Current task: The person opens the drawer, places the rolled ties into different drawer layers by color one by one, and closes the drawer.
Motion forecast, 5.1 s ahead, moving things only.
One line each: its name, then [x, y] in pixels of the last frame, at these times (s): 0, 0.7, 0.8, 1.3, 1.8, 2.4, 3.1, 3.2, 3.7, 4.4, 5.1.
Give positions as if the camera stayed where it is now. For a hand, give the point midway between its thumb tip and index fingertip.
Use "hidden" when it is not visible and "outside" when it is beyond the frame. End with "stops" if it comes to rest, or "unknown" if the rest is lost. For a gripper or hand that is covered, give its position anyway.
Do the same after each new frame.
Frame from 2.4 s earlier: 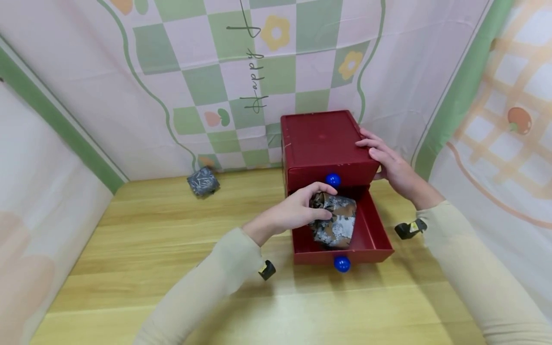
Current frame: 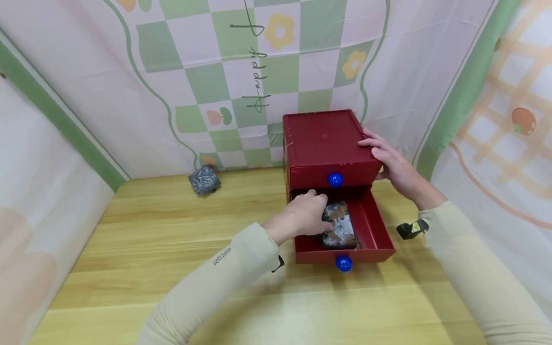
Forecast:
left hand: [341, 216] [343, 214] [342, 214] [343, 213] [347, 221] [365, 272] [369, 284] [371, 278] [375, 272] [373, 274] [369, 258]

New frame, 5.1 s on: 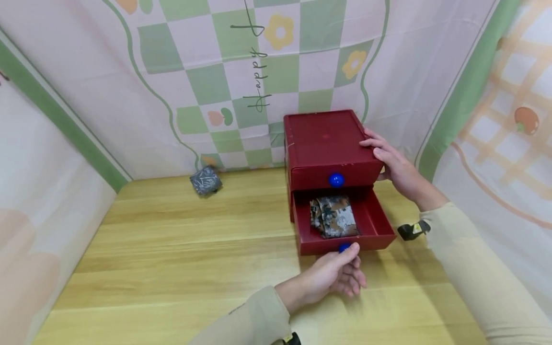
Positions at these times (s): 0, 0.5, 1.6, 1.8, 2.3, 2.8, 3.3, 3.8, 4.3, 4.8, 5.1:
red drawer with blue knob: [342, 228] [340, 222] [334, 207] [333, 205] [331, 202] [331, 199] stops
left hand: [370, 258] [366, 247] [358, 221] [356, 216] [355, 209] [354, 206] [353, 204] [353, 204] [352, 218] [353, 224] [352, 224]

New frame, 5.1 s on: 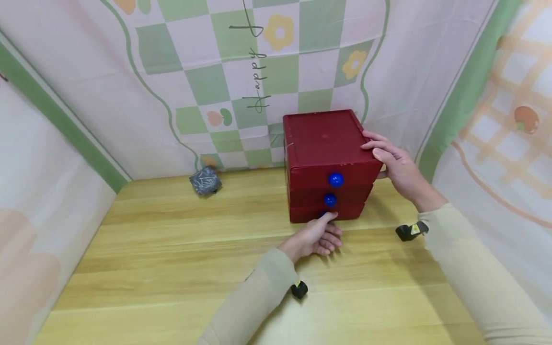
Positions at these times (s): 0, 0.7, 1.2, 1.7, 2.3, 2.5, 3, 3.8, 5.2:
red drawer with blue knob: [326, 213] [326, 212] [326, 213] [325, 214] [326, 218] [328, 221] [331, 228] [336, 242] hidden
left hand: [352, 224] [349, 223] [349, 222] [350, 224] [353, 231] [355, 237] [358, 251] [364, 280] unknown

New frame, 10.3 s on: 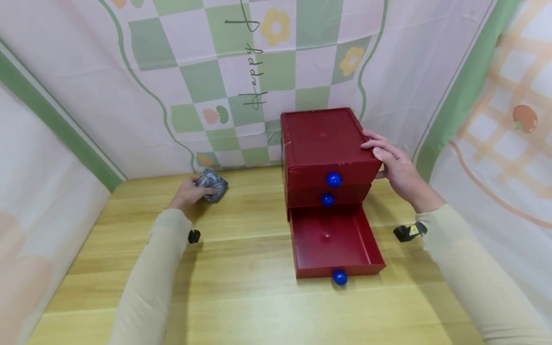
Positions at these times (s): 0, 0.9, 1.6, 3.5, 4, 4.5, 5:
rolled gray tie with white pattern: [212, 186] [227, 184] [246, 182] [282, 205] [296, 209] [311, 217] [329, 231]
left hand: [220, 185] [237, 182] [257, 179] [293, 203] [307, 207] [321, 213] [338, 223]

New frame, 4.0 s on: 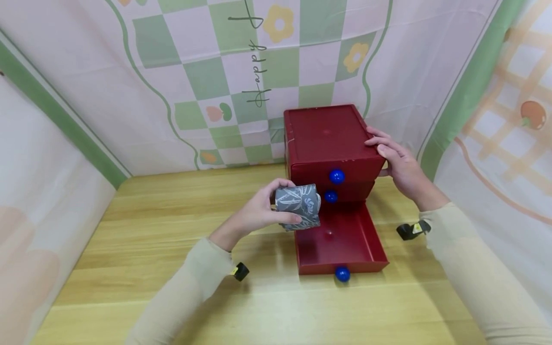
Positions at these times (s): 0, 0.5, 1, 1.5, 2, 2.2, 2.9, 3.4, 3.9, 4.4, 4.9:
rolled gray tie with white pattern: [298, 206] [314, 214] [332, 228] [339, 234] [339, 237] [339, 239] stops
left hand: [309, 204] [324, 210] [341, 220] [348, 225] [351, 228] [350, 228] [346, 228] [342, 227] [342, 227] [344, 227] [346, 230]

